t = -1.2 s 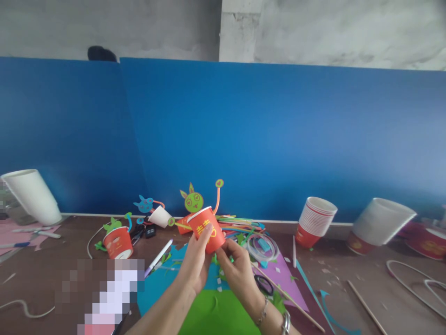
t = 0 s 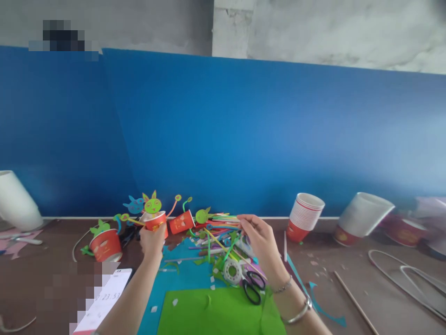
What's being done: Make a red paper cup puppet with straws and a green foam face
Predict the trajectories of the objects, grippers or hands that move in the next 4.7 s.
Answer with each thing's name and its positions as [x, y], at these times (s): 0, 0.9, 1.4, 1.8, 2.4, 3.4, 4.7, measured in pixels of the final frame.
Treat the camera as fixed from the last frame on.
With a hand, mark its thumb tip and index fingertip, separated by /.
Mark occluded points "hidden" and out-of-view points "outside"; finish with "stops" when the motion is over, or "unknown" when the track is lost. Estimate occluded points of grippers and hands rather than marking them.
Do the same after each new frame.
red paper cup: [309, 203] [309, 203] [311, 204] [313, 206] [255, 267] [214, 265] [212, 271]
black-handled scissors: [250, 282] [250, 282] [250, 282] [250, 282] [250, 282] [251, 261] [241, 292]
right hand: [241, 219]/[237, 219] [280, 214]/[272, 213] [321, 211]/[311, 211] [319, 208]/[308, 204] [254, 257]/[243, 257] [255, 276]/[247, 253] [238, 300]/[235, 257]

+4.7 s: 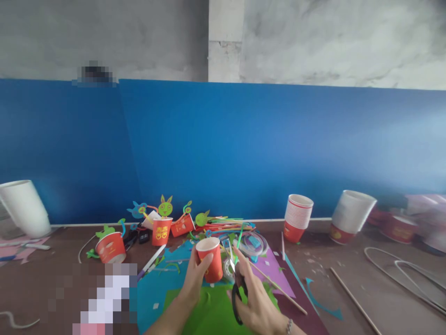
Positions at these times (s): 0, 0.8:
black-handled scissors: [238, 284] [235, 296]
right hand: [235, 293]/[232, 251] [235, 306]/[221, 263]

